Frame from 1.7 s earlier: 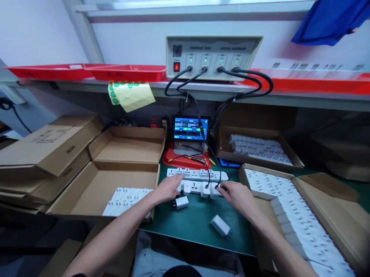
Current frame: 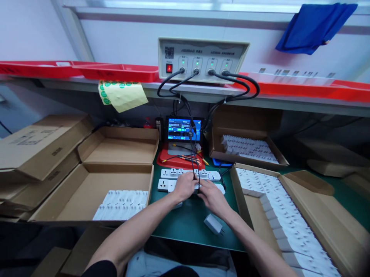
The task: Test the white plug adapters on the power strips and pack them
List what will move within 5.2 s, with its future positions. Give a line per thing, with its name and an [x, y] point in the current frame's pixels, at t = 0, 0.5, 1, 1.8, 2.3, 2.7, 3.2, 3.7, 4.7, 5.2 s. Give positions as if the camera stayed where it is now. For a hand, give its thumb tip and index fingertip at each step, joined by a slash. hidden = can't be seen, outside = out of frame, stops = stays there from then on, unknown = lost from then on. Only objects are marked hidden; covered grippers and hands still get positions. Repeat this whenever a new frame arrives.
white plug adapter: hidden hidden hidden hidden hidden hidden hidden [192, 185] [196, 199] [112, 194]
white plug adapter: hidden hidden hidden hidden hidden hidden hidden [197, 182] [205, 203] [119, 193]
black test cable: [194, 172] [171, 169] [171, 172] [172, 173] [172, 173] [171, 173] [173, 175] stops
black test cable: [199, 181] [194, 175] [186, 176] stops
left hand: [196, 181]/[199, 182] [173, 179]/[171, 183] [172, 182]/[172, 186] [173, 182]/[174, 186] [172, 182]/[173, 185] [172, 182]/[173, 186] [172, 186]/[173, 189] [192, 191]/[193, 184] [207, 210]/[199, 185] [118, 193]/[119, 188]
right hand: [199, 194]/[199, 198] [190, 185]/[189, 188] [183, 185]/[183, 188] [183, 186]/[184, 189] [182, 187]/[183, 189] [182, 186]/[183, 188] [183, 187]/[183, 186] [197, 189]/[194, 178] [206, 214]/[196, 198] unknown

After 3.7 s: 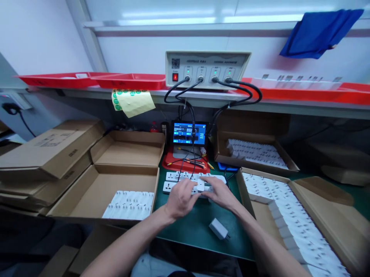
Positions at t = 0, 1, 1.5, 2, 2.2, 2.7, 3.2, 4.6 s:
white plug adapter: [197, 188] [200, 202] [120, 194] [102, 206] [95, 211] stops
white plug adapter: [202, 185] [209, 206] [126, 192] [109, 205] [102, 211] stops
white plug adapter: [180, 206] [180, 206] [180, 206] [180, 206] [180, 206] [191, 217] [192, 199] hidden
white plug adapter: [219, 229] [219, 229] [219, 229] [217, 215] [219, 195] [219, 189] [216, 194] hidden
left hand: [197, 195]/[197, 187] [212, 214]/[204, 188] [126, 193]/[127, 188] [118, 192]/[115, 198] [162, 206]/[162, 204] [189, 218]/[194, 203] [193, 194]/[192, 193] [177, 185]/[178, 181]
right hand: [202, 193]/[199, 181] [211, 218]/[200, 202] unknown

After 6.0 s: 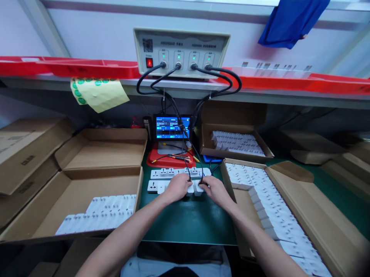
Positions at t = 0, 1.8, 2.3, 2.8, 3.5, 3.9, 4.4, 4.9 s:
stack of white plug adapters: hidden hidden hidden hidden [282, 242] [273, 245] [254, 228] [165, 219]
left hand: [191, 183]/[191, 188] [159, 190]/[164, 184] [85, 200]/[85, 203] unknown
right hand: [200, 186]/[202, 190] [176, 201]/[167, 187] [206, 209]/[200, 197] [285, 246]/[269, 220] [298, 268]/[274, 231] [277, 256]/[271, 234] [275, 223]/[261, 196] [265, 226]/[250, 191]

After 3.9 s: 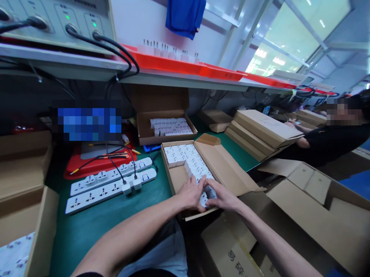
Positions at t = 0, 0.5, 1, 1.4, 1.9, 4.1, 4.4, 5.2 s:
stack of white plug adapters: [203, 199] [187, 195] [104, 234] [102, 240] [109, 230] [98, 242] [100, 252] [102, 249]
stack of white plug adapters: hidden [195, 171] [195, 175] [198, 173] [189, 173] [130, 218] [136, 225] [141, 210]
left hand: [203, 214]/[205, 177] [185, 218]/[188, 176] [103, 251]/[91, 217] [105, 261]/[98, 222] [118, 249]/[113, 212] outside/[88, 222] outside/[87, 238] outside/[92, 232]
right hand: [206, 205]/[202, 191] [204, 182]/[195, 167] [201, 187]/[189, 165] [204, 183]/[191, 168] [186, 188]/[182, 167] [130, 255]/[138, 190] [137, 266]/[141, 195] [140, 225]/[138, 198]

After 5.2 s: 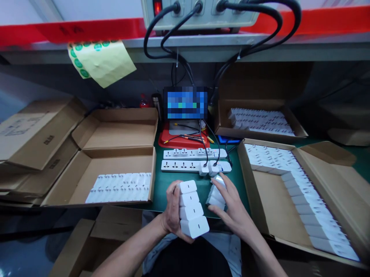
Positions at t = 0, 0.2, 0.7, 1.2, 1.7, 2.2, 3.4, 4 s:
black test cable: [207, 158] [207, 158] [207, 158] [207, 158] [207, 158] [207, 158] [207, 157] [184, 152]
black test cable: [219, 158] [219, 158] [219, 158] [219, 158] [219, 158] [219, 158] [218, 157] [202, 156]
stack of white plug adapters: [192, 209] [194, 208] [187, 197] [182, 192] stops
white plug adapter: hidden hidden hidden [196, 216] [168, 166] [174, 167] [175, 170] [175, 170]
white plug adapter: hidden hidden hidden [213, 198] [191, 170] [186, 166] [184, 170] [184, 170]
left hand: [196, 247]/[179, 191] [199, 250]/[178, 192] [184, 212]/[188, 181] [196, 225]/[201, 221] [169, 167]/[169, 159] [174, 170]/[181, 164] [206, 168]/[208, 164] [188, 160]/[188, 164]
right hand: [210, 206]/[211, 182] [211, 233]/[189, 204] [216, 207]/[210, 201] [215, 199]/[211, 186] [195, 171]/[191, 163] [190, 170]/[189, 158] [215, 165]/[216, 168] [198, 164]/[197, 168]

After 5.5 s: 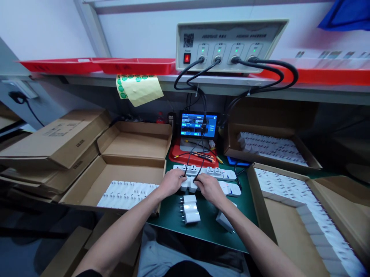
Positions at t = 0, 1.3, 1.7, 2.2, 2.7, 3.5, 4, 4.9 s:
white plug adapter: hidden [162, 170] [158, 174] [153, 179] stops
white plug adapter: hidden [167, 172] [164, 175] [159, 180] stops
black test cable: [198, 173] [197, 173] [197, 173] [197, 173] [197, 173] [197, 173] [197, 173] [226, 174]
white plug adapter: hidden hidden hidden [189, 208] [202, 204] [212, 185] [212, 186] [212, 188]
white plug adapter: hidden hidden hidden [230, 188] [221, 188] [218, 188] [221, 187] [221, 189]
left hand: [186, 179]/[185, 183] [166, 172]/[164, 165] [163, 169]/[161, 179] [195, 227]/[204, 218] [199, 201]/[198, 189] [207, 192]/[215, 182] [213, 195]/[220, 183] [185, 177]/[187, 180]
right hand: [195, 182]/[195, 185] [226, 204]/[221, 192] [228, 205]/[223, 199] [231, 191]/[227, 178] [219, 196]/[218, 180] [216, 197]/[214, 180] [222, 199]/[217, 180] [220, 179]/[222, 184]

